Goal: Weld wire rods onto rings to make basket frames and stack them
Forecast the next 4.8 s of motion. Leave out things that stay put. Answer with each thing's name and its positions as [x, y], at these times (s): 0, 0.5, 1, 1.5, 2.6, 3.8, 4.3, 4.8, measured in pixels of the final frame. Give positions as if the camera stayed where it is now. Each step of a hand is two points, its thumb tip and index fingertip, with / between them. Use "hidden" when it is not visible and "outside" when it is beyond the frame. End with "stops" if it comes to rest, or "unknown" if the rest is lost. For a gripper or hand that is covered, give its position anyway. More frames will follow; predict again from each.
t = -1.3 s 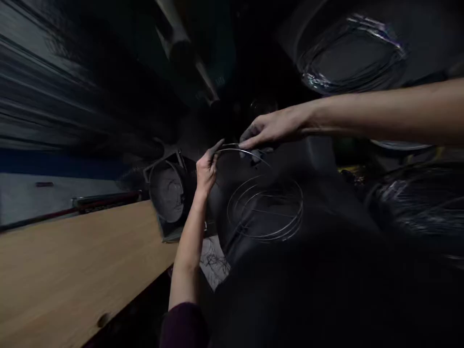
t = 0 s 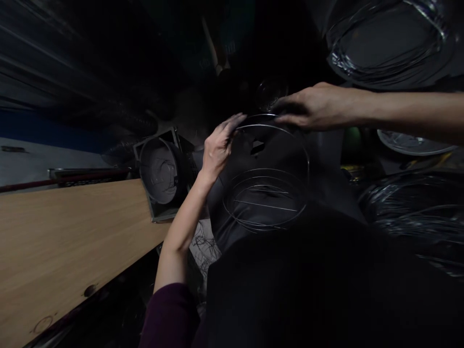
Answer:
left hand: [240, 133]/[248, 117] [242, 133]/[245, 132] [242, 139]/[246, 139] [245, 142]/[247, 145] [244, 135]/[246, 138] [243, 122]/[245, 123] [222, 116]/[228, 116] [203, 110]/[213, 90]

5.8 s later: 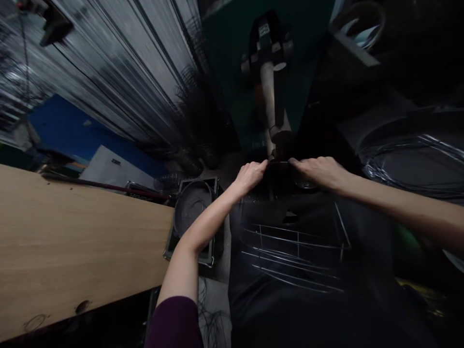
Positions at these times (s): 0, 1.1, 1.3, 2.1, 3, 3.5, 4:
round wire basket frame with two handles: [294, 253] [299, 254] [300, 253] [293, 219] [299, 226] [243, 200] [204, 183]
left hand: [258, 170]/[267, 165] [269, 163]/[265, 167] [267, 164]/[265, 165] [285, 201]/[278, 206] [304, 214]/[288, 216] [209, 209]/[209, 205] [163, 226]/[169, 226]
right hand: [301, 167]/[290, 160] [291, 163]/[290, 162] [292, 163]/[288, 160] [317, 204]/[317, 200] [281, 225]/[279, 219] unknown

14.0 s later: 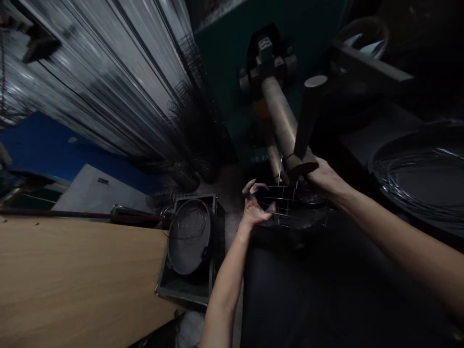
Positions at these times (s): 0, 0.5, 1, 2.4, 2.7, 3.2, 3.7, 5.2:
round wire basket frame: [290, 207] [284, 203] [295, 206] [351, 299] [346, 301] [317, 298] [309, 291] [323, 264]
curved wire handle rod: [295, 189] [290, 189] [302, 182] [312, 207] [311, 216] [308, 210] [307, 211] [322, 184]
right hand: [285, 159]/[294, 163] [280, 161]/[288, 160] [294, 149]/[294, 150] [292, 190]/[288, 187] unknown

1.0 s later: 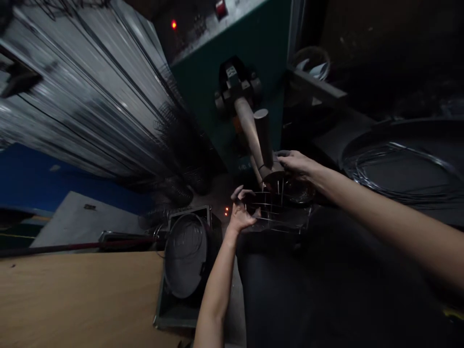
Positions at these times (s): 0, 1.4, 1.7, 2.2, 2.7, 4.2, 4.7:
round wire basket frame: [277, 211] [335, 294] [325, 297] [305, 298] [296, 293] [304, 264] [281, 219]
curved wire handle rod: [283, 187] [295, 209] [293, 218] [290, 212] [289, 214] [297, 187] hidden
left hand: [261, 209]/[249, 193] [305, 222]/[304, 231] [308, 226]/[295, 225] [301, 222]/[296, 222] [302, 221]/[299, 224] [301, 255]/[288, 235] [279, 217]/[258, 203]
right hand: [271, 157]/[272, 159] [277, 195]/[273, 192] unknown

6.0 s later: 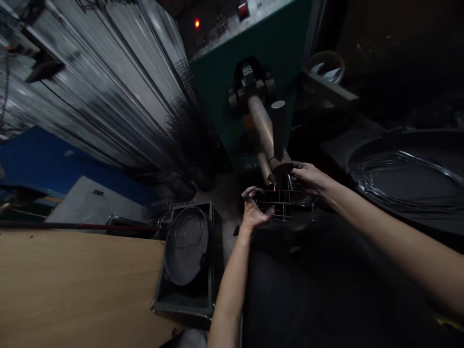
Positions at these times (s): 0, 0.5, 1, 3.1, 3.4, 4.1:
round wire basket frame: [284, 207] [280, 206] [279, 203] [339, 338] [340, 336] [343, 331]
curved wire handle rod: [290, 181] [285, 193] hidden [292, 223] [292, 221] [293, 212]
left hand: [273, 206]/[260, 193] [270, 203]/[247, 187] [266, 201]/[246, 185] [279, 236]/[282, 224] unknown

